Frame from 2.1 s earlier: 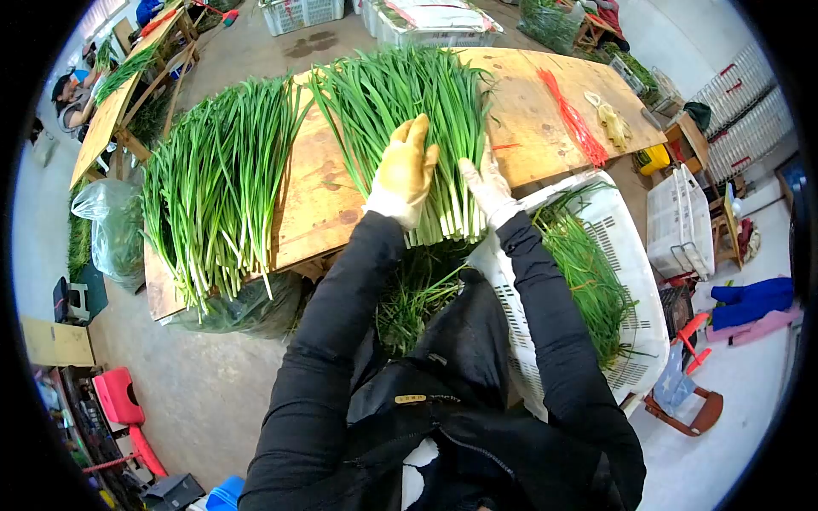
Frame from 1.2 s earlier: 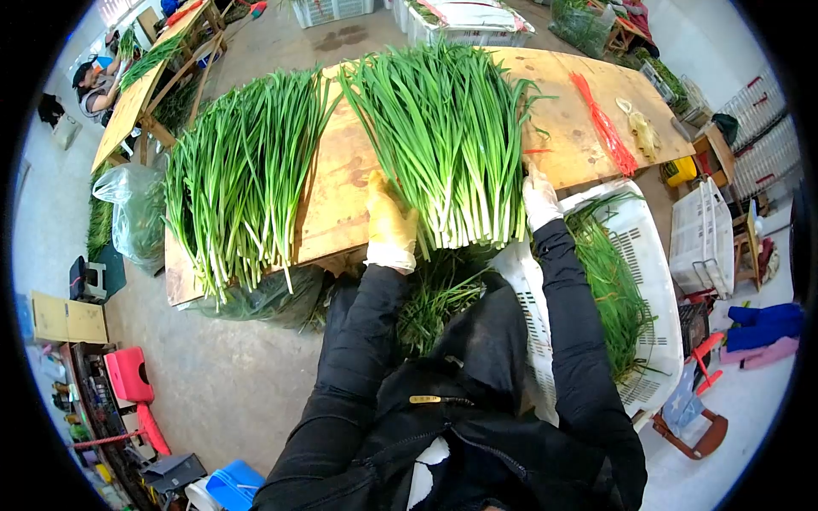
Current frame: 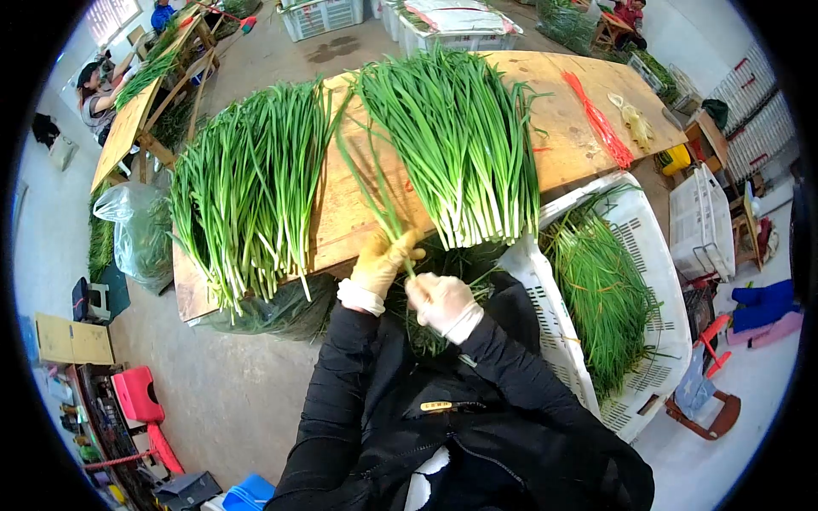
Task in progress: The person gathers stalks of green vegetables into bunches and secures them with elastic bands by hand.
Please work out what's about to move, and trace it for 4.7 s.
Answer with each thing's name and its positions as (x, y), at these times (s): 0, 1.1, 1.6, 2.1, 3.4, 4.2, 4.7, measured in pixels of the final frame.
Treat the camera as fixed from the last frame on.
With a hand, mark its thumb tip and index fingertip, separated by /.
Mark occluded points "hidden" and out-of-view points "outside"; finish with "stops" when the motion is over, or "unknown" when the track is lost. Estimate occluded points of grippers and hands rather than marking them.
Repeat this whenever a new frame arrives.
small handful of green chives: hidden hidden hidden hidden (276, 186) (340, 168) (329, 183)
left hand: (409, 233)/(407, 223) (488, 213)/(471, 223) (481, 174)/(425, 142) (483, 173)/(445, 139) (250, 247)/(208, 211) (340, 243)/(327, 229) (340, 230)/(335, 213)
right hand: (410, 279)/(417, 297) (503, 240)/(521, 243) (526, 151)/(538, 155) (483, 157)/(507, 154) (268, 212)/(279, 218) (340, 196)/(342, 198) (344, 224)/(350, 197)

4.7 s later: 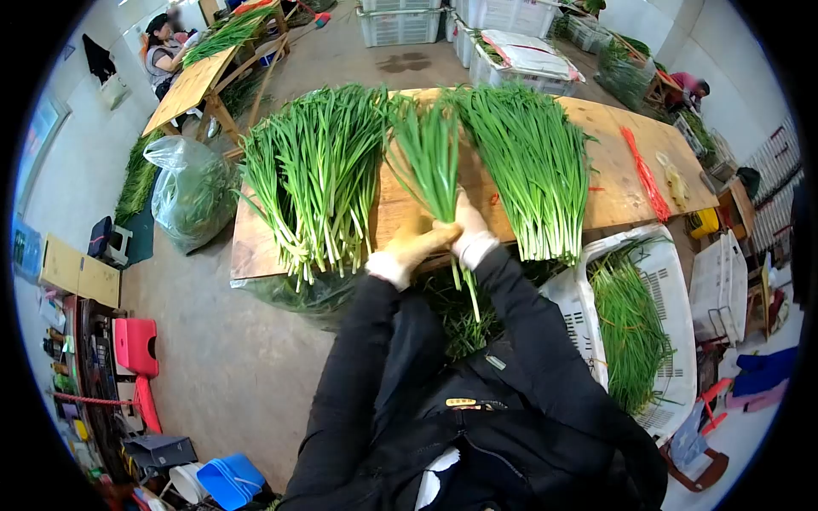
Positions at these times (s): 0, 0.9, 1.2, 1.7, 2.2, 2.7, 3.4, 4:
small handful of green chives: (435, 179) (435, 83) (350, 70) (358, 66) (423, 92) (439, 223) (450, 269) (460, 260)
left hand: (448, 219)/(434, 207) (471, 116)/(448, 64) (378, 49)/(378, 37) (405, 47)/(407, 27) (426, 27)/(406, 3) (450, 284)/(447, 282) (476, 303)/(485, 288) (504, 307)/(499, 292)
right hand: (436, 219)/(444, 197) (413, 164)/(398, 118) (432, 205)/(440, 138) (409, 199)/(409, 167) (418, 209)/(416, 211) (441, 295)/(434, 303) (496, 347)/(501, 336) (473, 354)/(492, 302)

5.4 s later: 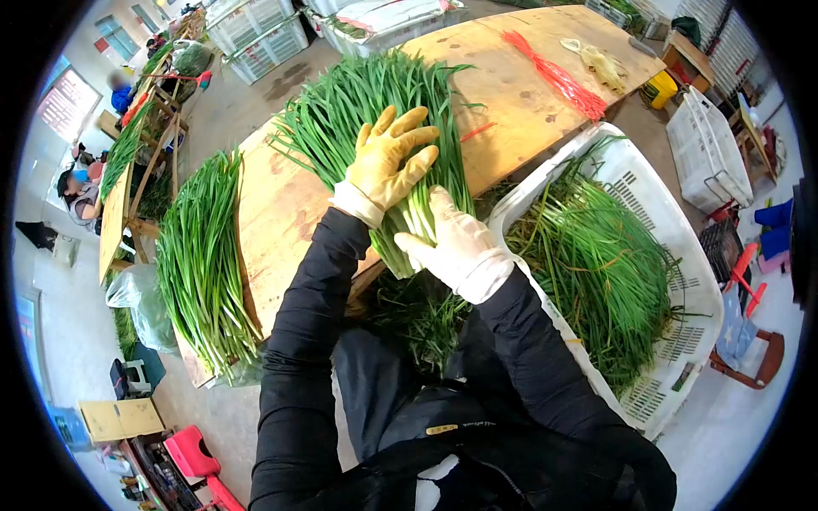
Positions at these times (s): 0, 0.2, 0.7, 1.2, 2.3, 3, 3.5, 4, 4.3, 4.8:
red tie band: (477, 132) (477, 132) (477, 132) (489, 126) (482, 148) (478, 143) (473, 129) stops
left hand: (434, 160)/(433, 134) (433, 161)/(430, 139) (445, 162)/(431, 128) (480, 146)/(487, 138) (477, 155)/(474, 149) (465, 106)/(465, 91) (338, 223)/(335, 216) (337, 217)/(331, 216) (335, 211)/(332, 206) (341, 218)/(334, 216)
right hand: (402, 234)/(445, 182) (417, 233)/(449, 203) (439, 314)/(441, 308) (495, 128)/(494, 120) (481, 245)/(497, 209) (461, 151)/(459, 146) (464, 144)/(463, 139) stops

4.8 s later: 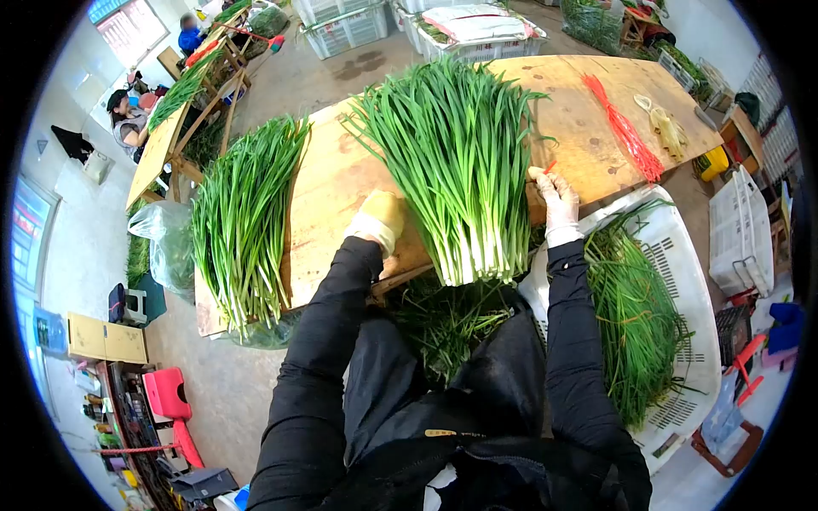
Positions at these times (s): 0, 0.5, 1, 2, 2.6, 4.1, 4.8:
large bunch of green chives: (458, 166) (448, 175) (431, 181) (415, 195) (416, 197) (406, 193) (405, 193)
red tie band: (548, 167) (474, 172) (381, 184) (346, 206) (351, 205) (374, 224) (379, 227)
left hand: (401, 213)/(394, 209) (391, 179)/(397, 171) (368, 187)/(363, 185) (336, 204)/(338, 195) (349, 209)/(351, 204) (349, 204)/(350, 198) (371, 273)/(336, 197)
right hand: (538, 176)/(533, 173) (497, 184)/(494, 180) (395, 199)/(387, 185) (349, 209)/(352, 204) (355, 209)/(358, 204) (350, 214)/(335, 162) (359, 209)/(352, 203)

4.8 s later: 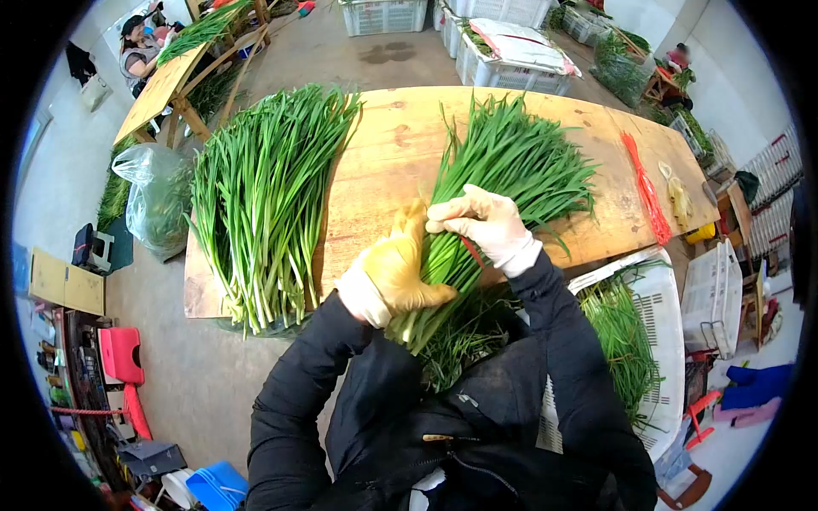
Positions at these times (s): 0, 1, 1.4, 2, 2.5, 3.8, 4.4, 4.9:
large bunch of green chives: (476, 211) (499, 216) (510, 214) (497, 212) (547, 139) (465, 95) (484, 98) (514, 194)
red tie band: (469, 248) (478, 262) (471, 255) (462, 247) (526, 207) (465, 205) (479, 211) (495, 219)
left hand: (448, 293)/(421, 201) (469, 248)/(476, 225) (469, 258)/(480, 224) (449, 272)/(442, 192) (537, 182)/(520, 123) (481, 240)/(469, 188) (489, 261)/(486, 214) (442, 260)/(440, 237)
right hand: (450, 223)/(444, 214) (476, 237)/(474, 219) (478, 239)/(478, 226) (508, 272)/(497, 267) (595, 154)/(563, 131) (459, 229)/(455, 188) (454, 257)/(468, 204) (424, 313)/(505, 265)

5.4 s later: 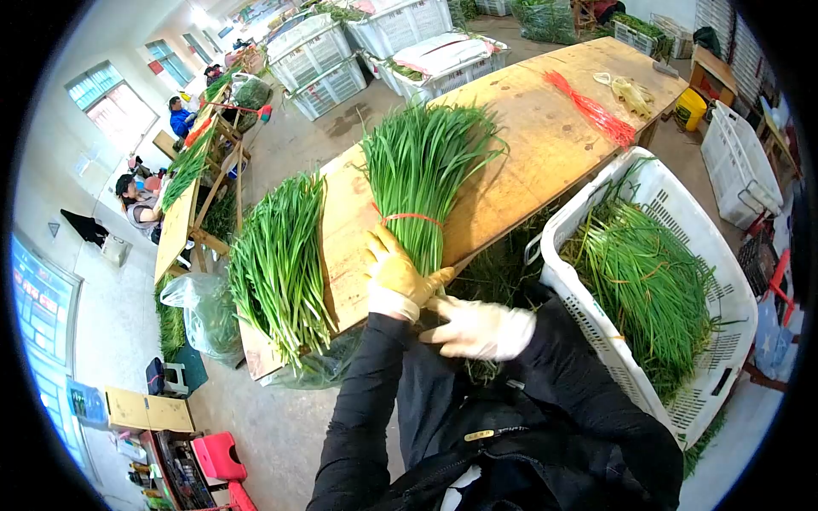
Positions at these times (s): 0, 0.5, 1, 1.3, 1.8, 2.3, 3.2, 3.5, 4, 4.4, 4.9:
large bunch of green chives: (417, 192) (422, 194) (424, 189) (418, 194) (427, 200) (440, 192) (423, 204) stops
red tie band: (410, 217) (413, 218) (414, 220) (416, 220) (419, 220) (392, 209) (391, 223) (392, 222) hidden hidden hidden
single thick chive stalk: hidden hidden hidden hidden hidden hidden hidden hidden hidden (307, 204) (276, 246)
left hand: (444, 272)/(375, 228) (451, 274)/(386, 229) (446, 275)/(395, 225) (435, 268)/(401, 231) (388, 221)/(390, 230) (359, 198)/(365, 205) (305, 274)/(304, 260) (323, 267)/(324, 258) (330, 266)/(312, 242) (342, 270)/(330, 245) (275, 264)/(264, 250)
right hand: (442, 341)/(429, 320) (438, 225)/(444, 219) (404, 213)/(407, 197) (394, 224)/(397, 218) (449, 257)/(452, 264) (382, 233)/(403, 244) (416, 201)/(406, 171) (417, 201)/(405, 174) (352, 235)/(339, 223) (313, 216)/(310, 212) (291, 244)/(290, 242)

